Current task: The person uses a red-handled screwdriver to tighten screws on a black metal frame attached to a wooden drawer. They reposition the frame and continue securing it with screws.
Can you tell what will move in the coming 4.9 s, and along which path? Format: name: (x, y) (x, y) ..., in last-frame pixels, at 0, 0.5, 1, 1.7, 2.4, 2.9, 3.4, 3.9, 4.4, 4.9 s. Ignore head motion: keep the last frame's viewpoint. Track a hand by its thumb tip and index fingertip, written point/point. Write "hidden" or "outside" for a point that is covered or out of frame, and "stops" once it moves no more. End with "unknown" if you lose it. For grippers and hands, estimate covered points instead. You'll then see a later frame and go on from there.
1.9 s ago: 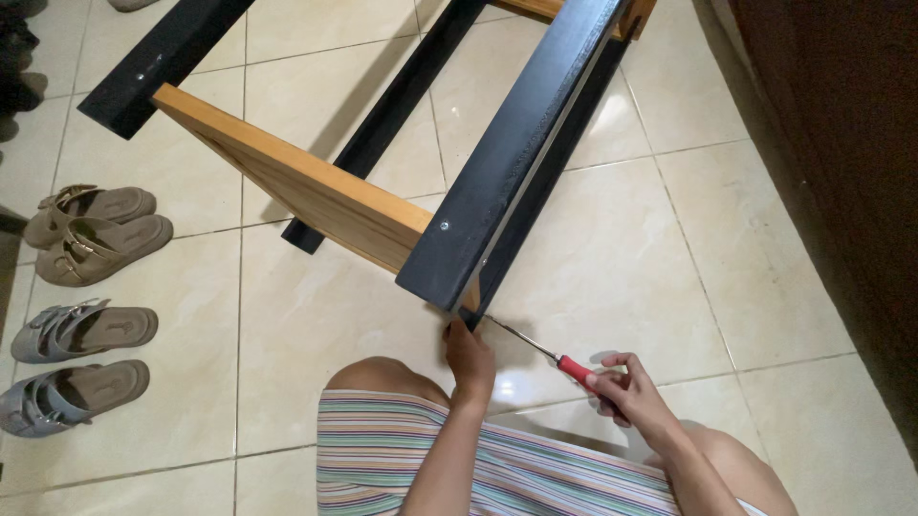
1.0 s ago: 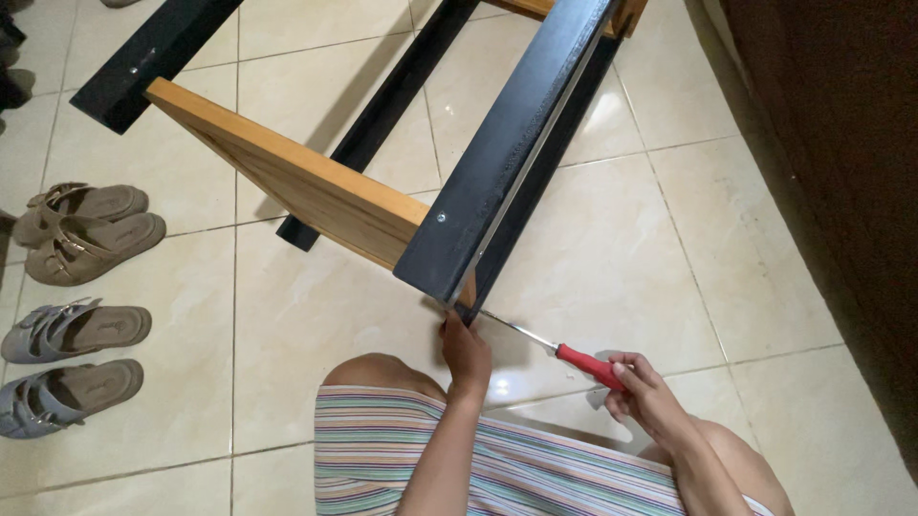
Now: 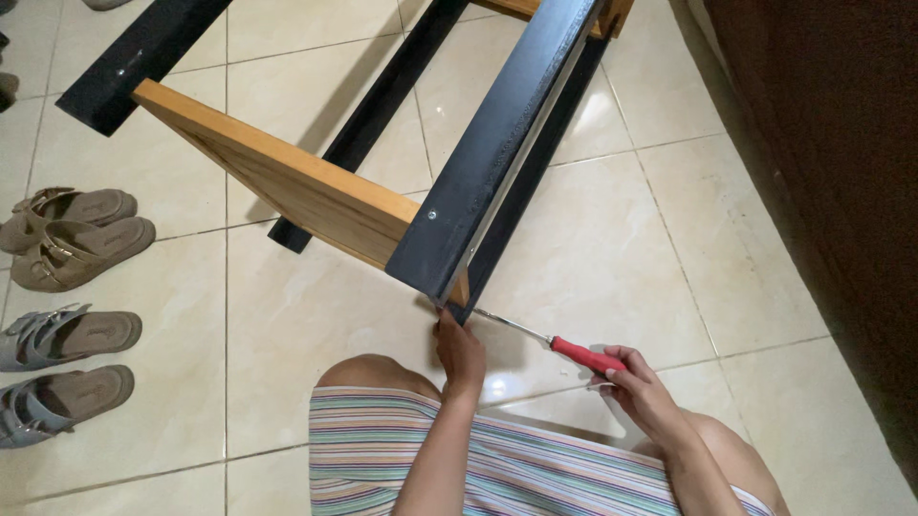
right hand: (613, 365)/(604, 350) (617, 363)/(609, 347) (615, 358)/(612, 343) (612, 348)/(606, 345) (617, 356)/(610, 342) (618, 349)/(609, 342) (606, 354)/(603, 342) (601, 349)/(599, 347) (609, 346)/(611, 338) (607, 353)/(612, 337)

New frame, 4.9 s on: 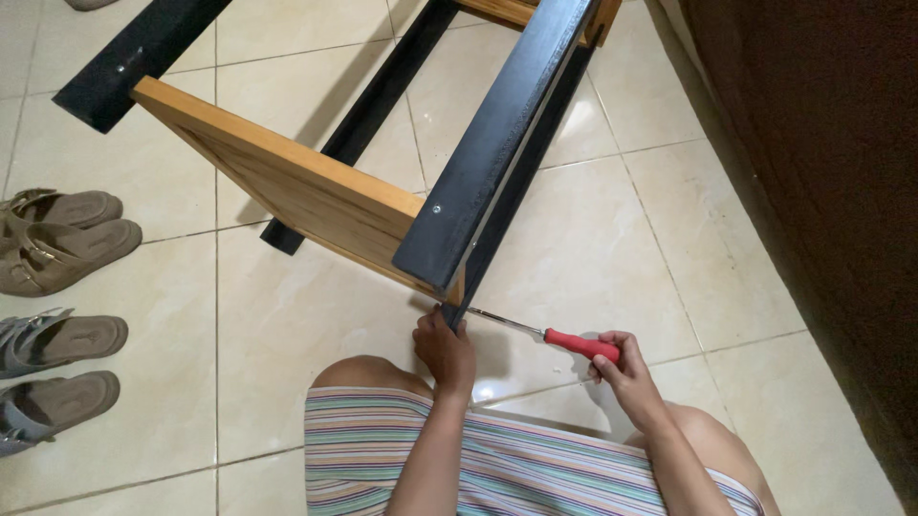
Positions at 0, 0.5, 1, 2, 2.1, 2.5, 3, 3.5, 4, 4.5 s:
red-handled screwdriver: (549, 337) (546, 343) (541, 353) (549, 331) stops
right hand: (597, 354)/(601, 338) (594, 359)/(592, 351) (582, 356)/(572, 364) (607, 347)/(596, 334) (604, 350)/(596, 334) (596, 345)/(585, 353) (608, 345)/(587, 345) (609, 343)/(597, 329) (608, 342)/(594, 344) (600, 336)/(587, 360)

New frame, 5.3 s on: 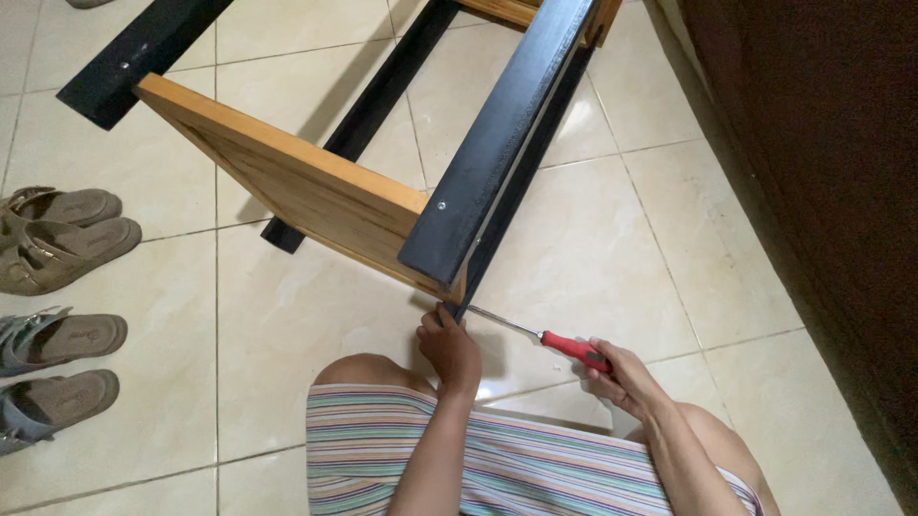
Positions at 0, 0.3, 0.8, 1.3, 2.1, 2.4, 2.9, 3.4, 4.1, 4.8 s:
right hand: (594, 338)/(581, 360) (589, 349)/(592, 339) (578, 350)/(583, 341) (590, 341)/(585, 355) (594, 360)/(599, 338) (588, 360)/(588, 335) (573, 359)/(577, 340) (577, 347)/(571, 361) (576, 348)/(575, 371) (575, 350)/(576, 334)

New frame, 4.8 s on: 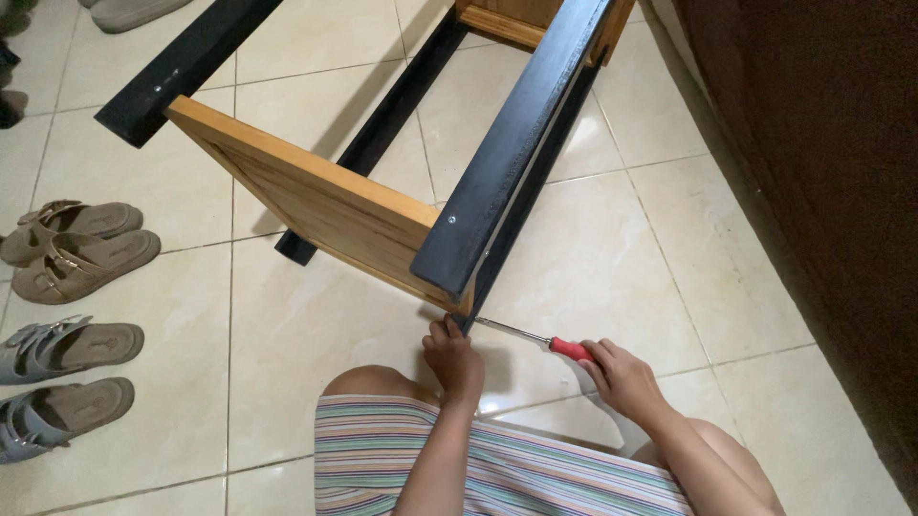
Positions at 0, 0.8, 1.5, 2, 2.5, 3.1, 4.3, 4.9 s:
red-handled screwdriver: (555, 344) (554, 351) (553, 344) (672, 318) (695, 322) stops
left hand: (464, 340)/(449, 317) (466, 342)/(449, 317) (465, 340)/(449, 318) (481, 334)/(447, 316) (482, 325)/(452, 320) (474, 329)/(451, 322) (488, 329)/(459, 316) (309, 223)/(306, 189)
right hand: (583, 362)/(583, 346) (580, 360)/(571, 361) (582, 359)/(573, 353) (689, 338)/(701, 330) (694, 340)/(733, 339) (694, 354)/(715, 335) (494, 285)/(487, 283) (492, 280)/(491, 272)

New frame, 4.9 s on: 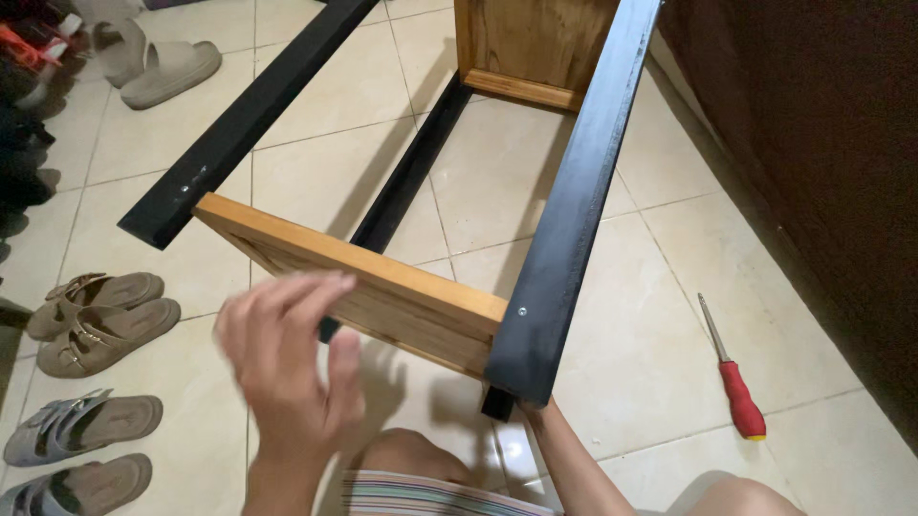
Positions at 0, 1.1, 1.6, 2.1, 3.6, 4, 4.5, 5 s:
red-handled screwdriver: (729, 368) (729, 368) (729, 368) (729, 368) (729, 368) (729, 368) (728, 372) (709, 403)
wooden side table with black frame legs: (440, 201) (562, 169) (547, 171) (521, 183) (478, 181) (463, 175) (453, 179) (444, 198)
left hand: (346, 329)/(342, 291) (293, 199)/(301, 232) (277, 261)/(264, 248) (255, 286)/(274, 273) (264, 298)/(269, 285) (240, 245)/(243, 257) (407, 320)/(379, 261) (458, 299)/(455, 281)
right hand: (516, 334)/(513, 323) (649, 301)/(659, 281) (650, 287)/(676, 267) (633, 264)/(671, 249) (573, 226)/(642, 206) (514, 276)/(558, 233) (711, 402)/(743, 383) (756, 457)/(767, 420)

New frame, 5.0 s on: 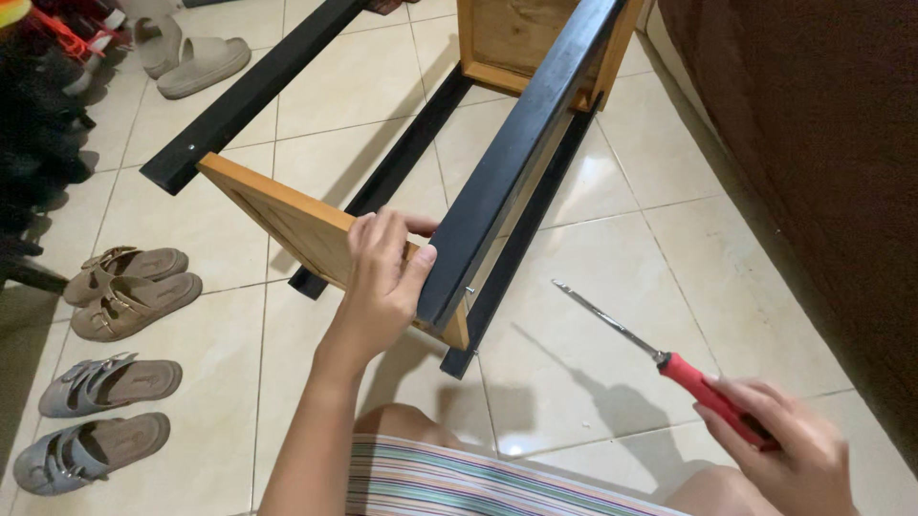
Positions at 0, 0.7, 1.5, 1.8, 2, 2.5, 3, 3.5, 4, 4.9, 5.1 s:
red-handled screwdriver: (671, 365) (616, 380) (613, 378) (615, 382) (613, 378) (618, 366) (622, 367) (623, 364) (582, 381) (634, 375) (634, 375)
wooden side table with black frame legs: (419, 158) (408, 158) stops
left hand: (430, 247)/(429, 234) (425, 253)/(414, 254) (422, 253)/(414, 256) (423, 253)/(414, 255) (419, 254)/(414, 256) (413, 255)/(412, 257) (418, 258)/(417, 257) stops
right hand: (708, 413)/(719, 377) (657, 421)/(657, 386) (653, 424)/(653, 390) (661, 426)/(647, 396) (668, 421)/(642, 404) (685, 389)/(680, 385) (669, 415)/(694, 393) (715, 388)/(690, 358) (652, 411)/(665, 374) (755, 446)/(758, 428) (750, 446)/(756, 421)

